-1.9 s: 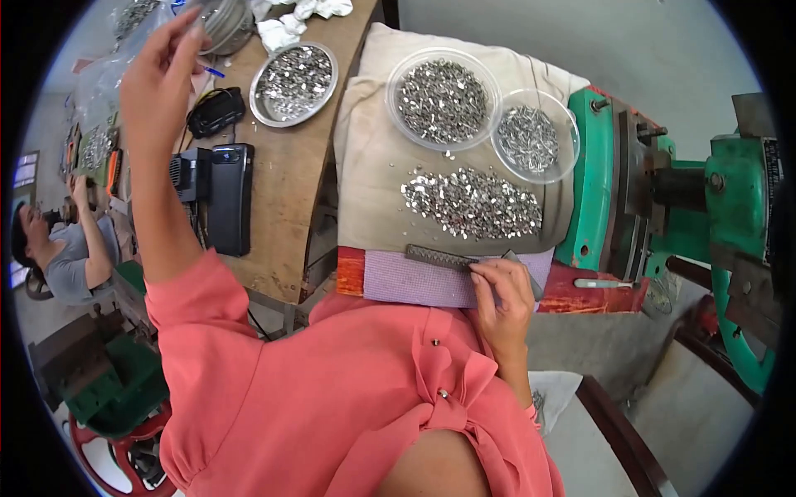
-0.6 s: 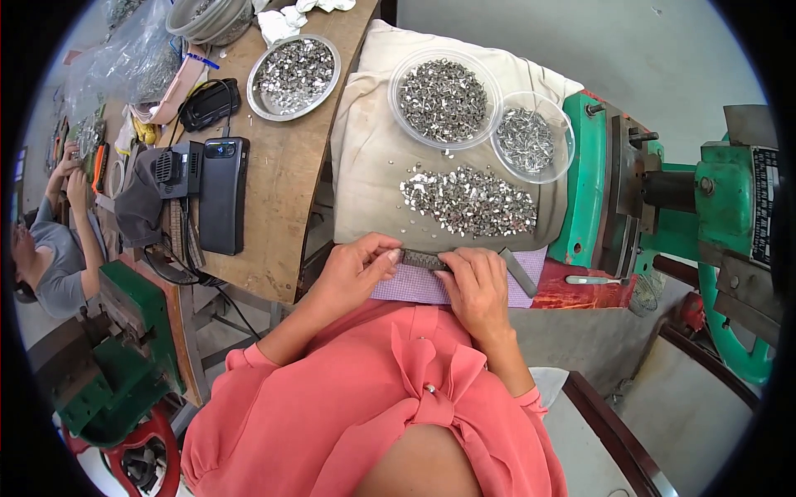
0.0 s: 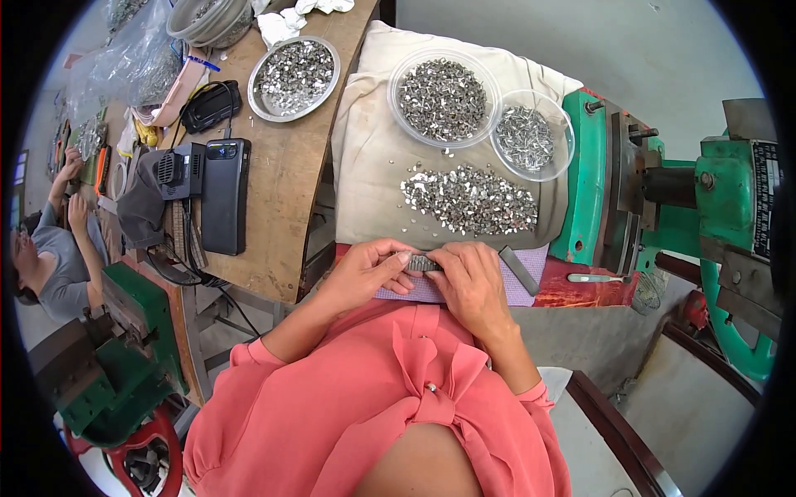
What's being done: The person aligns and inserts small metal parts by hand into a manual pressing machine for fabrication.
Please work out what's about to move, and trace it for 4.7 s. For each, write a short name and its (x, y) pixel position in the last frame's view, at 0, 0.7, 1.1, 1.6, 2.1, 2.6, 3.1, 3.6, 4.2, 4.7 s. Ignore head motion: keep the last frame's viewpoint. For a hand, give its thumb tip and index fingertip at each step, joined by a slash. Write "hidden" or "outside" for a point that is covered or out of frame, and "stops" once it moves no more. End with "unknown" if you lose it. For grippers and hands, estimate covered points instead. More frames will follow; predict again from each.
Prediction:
left hand: (405, 252)/(417, 254) (401, 256)/(409, 255) (399, 256)/(407, 252) (401, 264)/(406, 251) (396, 259)/(407, 250) (391, 247)/(406, 250) (382, 237)/(402, 247) (387, 244)/(393, 246) stops
right hand: (435, 276)/(434, 254) (431, 277)/(430, 252) (429, 271)/(432, 254) (419, 268)/(420, 259) (437, 276)/(438, 267) (459, 282)/(462, 275) (495, 282)/(499, 275) (489, 277)/(495, 270) (495, 275)/(501, 267) (498, 276)/(508, 265)

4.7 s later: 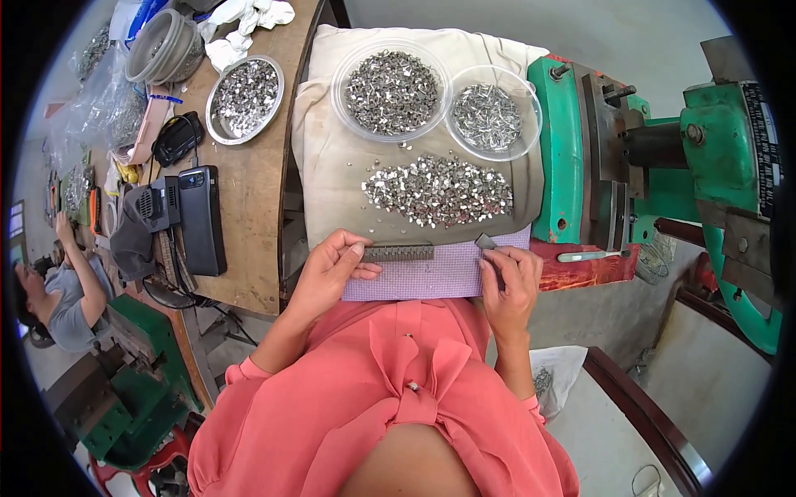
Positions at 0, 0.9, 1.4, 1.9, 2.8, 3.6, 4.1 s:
slotted metal jig bar: (398, 253) (389, 252) (377, 253) (380, 256) (622, 279) (618, 275) (619, 245)
flat metal cover strip: (489, 246) (499, 256) (399, 254) (382, 251) (614, 276) (616, 274) (619, 244)
left hand: (358, 243)/(369, 245) (365, 268)/(366, 240) (360, 265)/(366, 241) (363, 259)/(365, 245) (551, 231)/(574, 223) (600, 242)/(602, 233) (588, 223)/(593, 211)
right hand: (483, 265)/(490, 253) (505, 271)/(515, 256) (429, 262)/(431, 245) (410, 268)/(409, 248) (578, 275)/(599, 270) (590, 277)/(605, 274) (596, 254)/(610, 249)

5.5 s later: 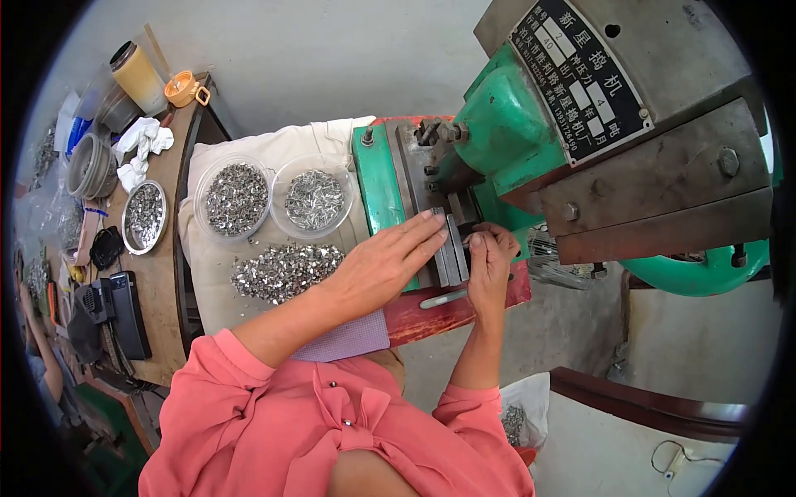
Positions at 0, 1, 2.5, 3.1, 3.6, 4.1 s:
slotted metal jig bar: (448, 252) (442, 243) (442, 243) (442, 243) (441, 260) (443, 275)
flat metal cover strip: (450, 250) (445, 242) (445, 242) (445, 242) (446, 259) (450, 275)
green press handwheel: (696, 273) (698, 268) (692, 271) (692, 251) stops
left hand: (413, 273)/(437, 231) (434, 258)/(425, 191) (429, 284)/(423, 216) (428, 292)/(421, 216) (436, 289)/(432, 213) (443, 290)/(447, 219)
right hand: (472, 238)/(467, 237) (752, 237)/(742, 236) (738, 249)/(733, 252) (493, 247)/(492, 245) (482, 268)/(484, 268) (474, 303)/(477, 302)

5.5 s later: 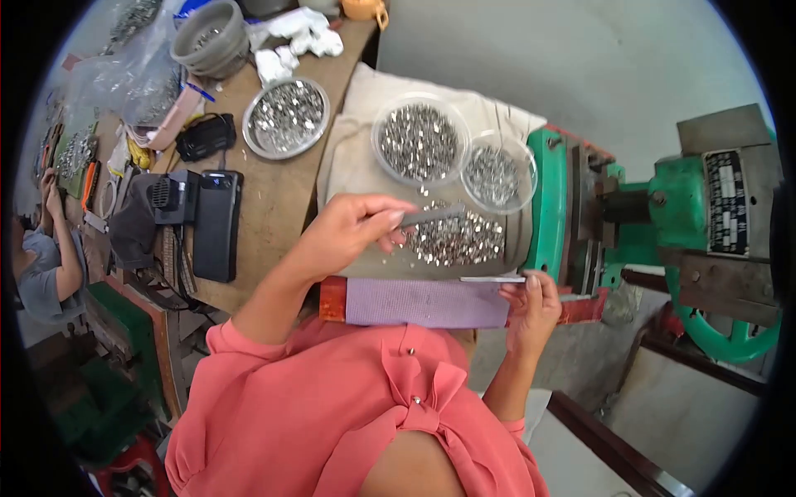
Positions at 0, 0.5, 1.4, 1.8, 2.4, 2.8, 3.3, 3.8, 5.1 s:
slotted metal jig bar: (425, 216) (407, 303) (397, 302) (422, 295) (413, 297) (414, 291) (407, 290) (415, 296) (409, 291)
left hand: (399, 206)/(413, 200) (386, 289)/(390, 300) (379, 290)/(380, 300) (403, 305)/(407, 285) (405, 303)/(416, 310) (296, 184)/(297, 173) (196, 39)/(193, 30) (367, 262)/(377, 236) (377, 268)/(376, 260)
right hand: (526, 270)/(522, 265) (513, 302)/(523, 295) (477, 296)/(478, 292) (489, 298)/(489, 292) (416, 312)/(417, 303) (421, 301)/(426, 293) (412, 307)/(414, 291) (422, 309)/(422, 289) (418, 290)/(419, 278)

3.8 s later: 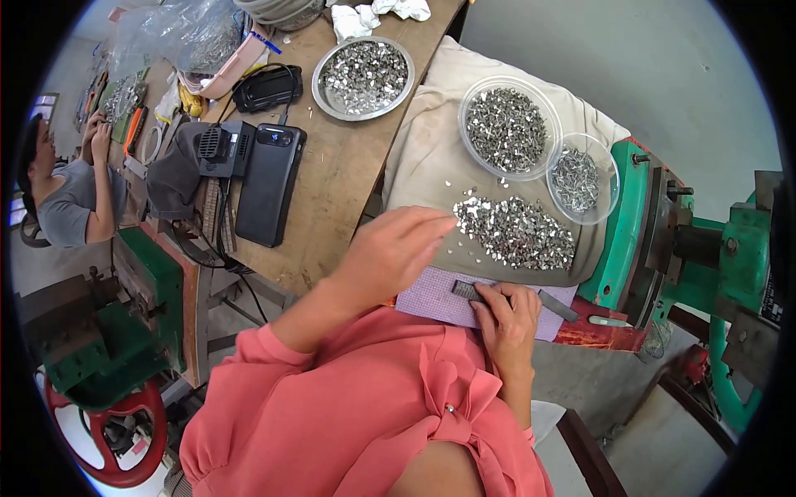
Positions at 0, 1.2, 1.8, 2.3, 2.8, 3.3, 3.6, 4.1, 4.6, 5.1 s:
slotted metal jig bar: (474, 293) (469, 288) (463, 286) (464, 284) (459, 289) (457, 288) (463, 288) (461, 288) stops
left hand: (435, 250)/(451, 224) (439, 257)/(441, 248) (443, 266)/(442, 257) (447, 291)/(446, 283) (438, 299)/(446, 281) (438, 298)/(439, 285) (437, 293)/(441, 286) (433, 257)/(434, 248) (440, 236)/(441, 228) (440, 248)/(438, 241)
right hand: (476, 308)/(482, 287) (477, 288)/(482, 276) (473, 261)/(479, 252) (467, 290)/(475, 285) (470, 270)/(472, 259) (469, 270)/(473, 262) (460, 300)/(463, 291) (484, 276)/(488, 269) (476, 282)/(482, 275) (463, 302)/(467, 294)

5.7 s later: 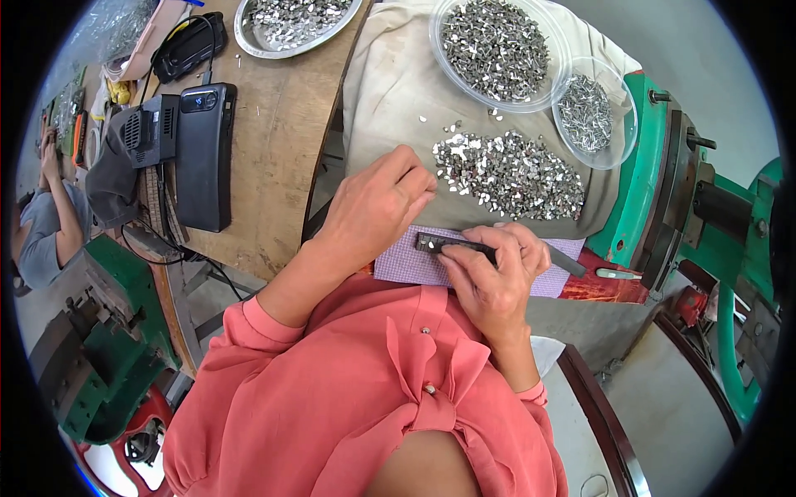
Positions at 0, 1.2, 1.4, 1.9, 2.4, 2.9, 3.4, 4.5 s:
left hand: (426, 196)/(422, 187) (433, 252)/(431, 246) (432, 255)/(430, 243) (426, 262)/(423, 236) (430, 259)/(429, 243) (444, 259)/(447, 237) (432, 234)/(434, 214) (429, 210)/(430, 205)
right hand: (447, 261)/(451, 253) (463, 208)/(464, 200) (463, 210)/(460, 201) (463, 213)/(463, 204) (473, 237)/(478, 232) (469, 239)/(473, 227) (478, 224)/(482, 216) (469, 216)/(473, 214)

